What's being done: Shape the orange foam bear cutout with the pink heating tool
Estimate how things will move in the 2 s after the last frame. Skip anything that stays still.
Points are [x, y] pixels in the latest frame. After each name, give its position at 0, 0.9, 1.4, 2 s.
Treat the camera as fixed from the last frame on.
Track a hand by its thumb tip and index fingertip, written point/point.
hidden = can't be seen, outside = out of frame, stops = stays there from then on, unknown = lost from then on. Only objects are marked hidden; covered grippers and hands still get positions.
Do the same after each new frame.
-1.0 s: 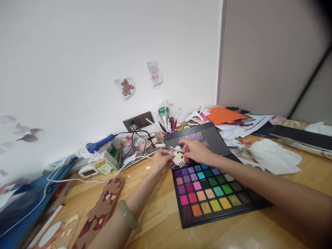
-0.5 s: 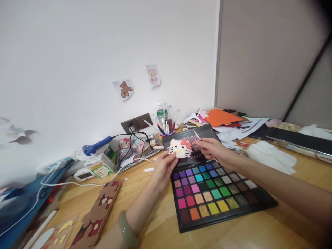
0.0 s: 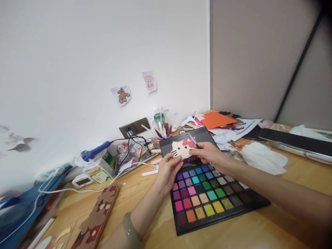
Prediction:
Hello Kitty foam cutout: [183, 149] [222, 149] [206, 190] [203, 192]
black eyeshadow palette: [202, 184] [205, 186] [220, 202] [212, 203]
thin white makeup applicator: [193, 141] [239, 127] [209, 170] [198, 187]
left hand: [179, 158]/[176, 154] [161, 160]/[161, 158] [164, 220]/[174, 220] [175, 212]/[173, 196]
right hand: [190, 151]/[194, 153] [237, 150]/[254, 157] [216, 184]/[218, 184] [217, 186]/[204, 182]

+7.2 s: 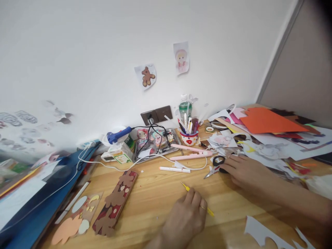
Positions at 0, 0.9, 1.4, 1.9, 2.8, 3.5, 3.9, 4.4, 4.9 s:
pink hair straightener: [192, 153] [192, 153] [190, 153] [185, 147] [171, 142] [177, 140] [177, 146] [174, 144] [178, 147]
yellow craft knife: [199, 201] [192, 197] [190, 199] [174, 198] stops
left hand: [202, 209]/[203, 201] [186, 198]/[191, 199] [187, 199]/[191, 198] [188, 194]/[194, 190] [172, 149]/[177, 147] [178, 153]/[183, 152] [171, 183]/[177, 181] [139, 159]/[143, 157] [134, 147]/[137, 151]

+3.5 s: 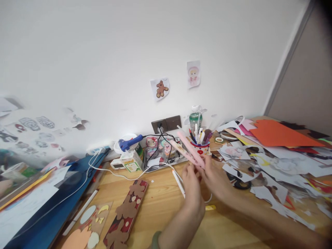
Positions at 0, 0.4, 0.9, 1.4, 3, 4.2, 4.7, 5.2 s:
pink hair straightener: [189, 150] [187, 156] [184, 154] [188, 157] stops
printed white paper scrap: hidden hidden hidden hidden [257, 124] [238, 130] [245, 146] hidden
left hand: [192, 165]/[197, 164] [186, 197]/[193, 195] [152, 169]/[156, 167] [145, 156]/[147, 160] [237, 198]/[249, 201] [249, 171]/[251, 168] [239, 166]/[240, 152] [246, 167]/[243, 159]
right hand: [199, 166]/[199, 159] [200, 165]/[198, 158] [195, 163]/[195, 158] [203, 173]/[203, 174] [288, 146]/[285, 139] [238, 131]/[237, 128] [259, 163]/[255, 162] unknown

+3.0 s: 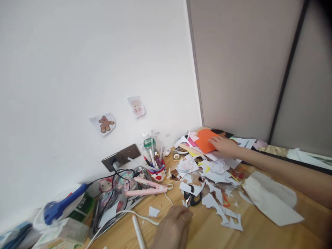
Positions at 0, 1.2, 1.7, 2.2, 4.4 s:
printed white paper scrap: [193, 137] [184, 145] [186, 161] hidden hidden
left hand: [185, 222]/[196, 218] [193, 184]/[195, 180] [188, 181]/[187, 166] [193, 179]/[191, 171] [157, 137]/[159, 136]
right hand: [213, 150]/[211, 144] [185, 145]/[184, 142] [199, 172]/[197, 173] unknown

